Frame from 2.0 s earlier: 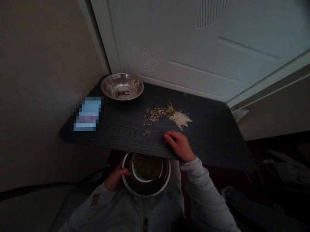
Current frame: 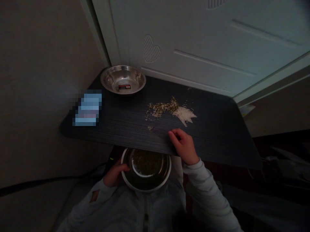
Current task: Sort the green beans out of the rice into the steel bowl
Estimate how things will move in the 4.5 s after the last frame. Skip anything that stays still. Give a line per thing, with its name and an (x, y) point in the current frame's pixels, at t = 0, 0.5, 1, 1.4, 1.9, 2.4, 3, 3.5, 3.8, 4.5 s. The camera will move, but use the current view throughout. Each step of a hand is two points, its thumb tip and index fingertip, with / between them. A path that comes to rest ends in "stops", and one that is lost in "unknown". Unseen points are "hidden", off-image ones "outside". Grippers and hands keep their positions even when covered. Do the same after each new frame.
clear plastic scraper card: (161, 133) (160, 133) (157, 132) (160, 133) (158, 136) (155, 142) (158, 137) (160, 134) (158, 132) (150, 137)
left hand: (130, 169)/(136, 155) (129, 169)/(135, 153) (129, 170)/(134, 153) (129, 170)/(134, 153) (128, 170)/(134, 151) (129, 169)/(134, 151) (126, 169)/(132, 157) (126, 170)/(133, 153) (127, 170)/(133, 152) (123, 171)/(130, 154)
right hand: (169, 133)/(169, 137) (167, 133)/(167, 137) (165, 133)/(165, 137) (167, 135)/(167, 138) (165, 138)/(165, 142) (160, 144)/(161, 148) (165, 137)/(166, 142) (168, 136)/(168, 139) (165, 134)/(165, 136) (156, 138)/(157, 142)

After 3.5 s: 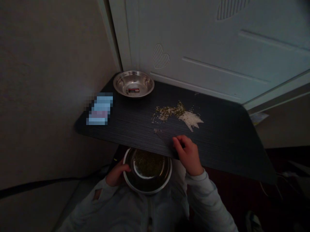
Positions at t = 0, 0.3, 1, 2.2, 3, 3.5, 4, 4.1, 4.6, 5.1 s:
clear plastic scraper card: (166, 137) (164, 135) (156, 139) (160, 134) (186, 126) (191, 124) (193, 121) (193, 120) (186, 117) (167, 118)
right hand: (174, 139)/(173, 143) (171, 137)/(170, 140) (162, 141)/(163, 145) (166, 135)/(167, 140) (191, 129)/(192, 134) (196, 127)/(198, 131) (199, 123)/(200, 124) (199, 122)/(199, 123) (189, 120)/(189, 122) (173, 121)/(171, 119)

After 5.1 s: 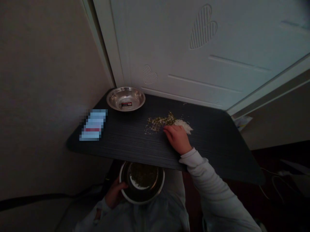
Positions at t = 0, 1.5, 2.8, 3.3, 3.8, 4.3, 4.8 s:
steel bowl with green beans: (142, 180) (143, 180) (143, 180) (150, 186) stops
clear plastic scraper card: (159, 128) (160, 142) (163, 153) (162, 147) (155, 154) (155, 156) (160, 144)
left hand: (128, 185)/(131, 170) (129, 186)/(132, 171) (130, 186)/(133, 170) (134, 189)/(139, 173) unknown
right hand: (164, 131)/(163, 129) (167, 145)/(165, 143) (171, 157)/(168, 155) (168, 151)/(166, 148) (160, 158)/(160, 158) (161, 160)/(160, 160) (166, 145)/(164, 144)

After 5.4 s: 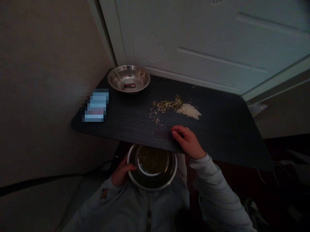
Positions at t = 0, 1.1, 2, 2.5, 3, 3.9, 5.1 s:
steel bowl with green beans: (152, 166) (151, 166) (150, 166) (151, 167) (151, 167) (151, 167) (148, 170)
clear plastic scraper card: (165, 131) (158, 132) (152, 149) (175, 126) (172, 129) (163, 139) (176, 128)
left hand: (136, 167)/(139, 149) (136, 167)/(140, 151) (135, 167)/(139, 151) (135, 167)/(138, 150) (136, 167)/(139, 150) (136, 166)/(139, 151) (132, 176)/(136, 158)
right hand: (173, 132)/(169, 132) (164, 134)/(163, 135) (159, 151)/(159, 153) (182, 128)/(179, 128) (179, 130)/(177, 133) (170, 141)/(169, 143) (186, 131)/(183, 131)

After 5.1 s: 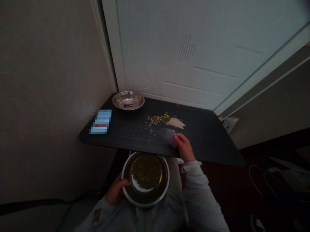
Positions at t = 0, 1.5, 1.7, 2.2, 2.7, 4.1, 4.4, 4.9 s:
clear plastic scraper card: (167, 136) (154, 141) (152, 142) (166, 142) (161, 142) (173, 131) (178, 128) (177, 128)
left hand: (131, 183)/(134, 168) (131, 180)/(134, 167) (133, 177)/(135, 165) (134, 176)/(136, 165) (133, 177)/(136, 166) (133, 178)/(135, 166) stops
right hand: (174, 137)/(172, 138) (160, 144)/(160, 144) (158, 146)/(158, 145) (170, 143)/(171, 143) (166, 143)/(166, 143) (178, 132)/(178, 133) (182, 129)/(182, 129) (181, 131)/(180, 130)

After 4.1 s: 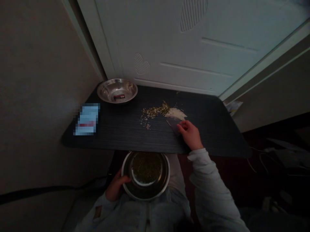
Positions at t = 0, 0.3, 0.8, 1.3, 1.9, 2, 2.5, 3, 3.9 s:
clear plastic scraper card: (172, 124) (178, 120) (177, 120) (163, 123) (162, 126) (160, 126) (153, 130) (150, 141) (156, 126)
right hand: (177, 125)/(178, 125) (182, 121)/(183, 120) (181, 125)/(181, 123) (168, 126)/(166, 123) (167, 128)/(164, 125) (166, 128)/(163, 126) (160, 132)/(156, 130) (156, 143)/(153, 141) (160, 127)/(160, 127)

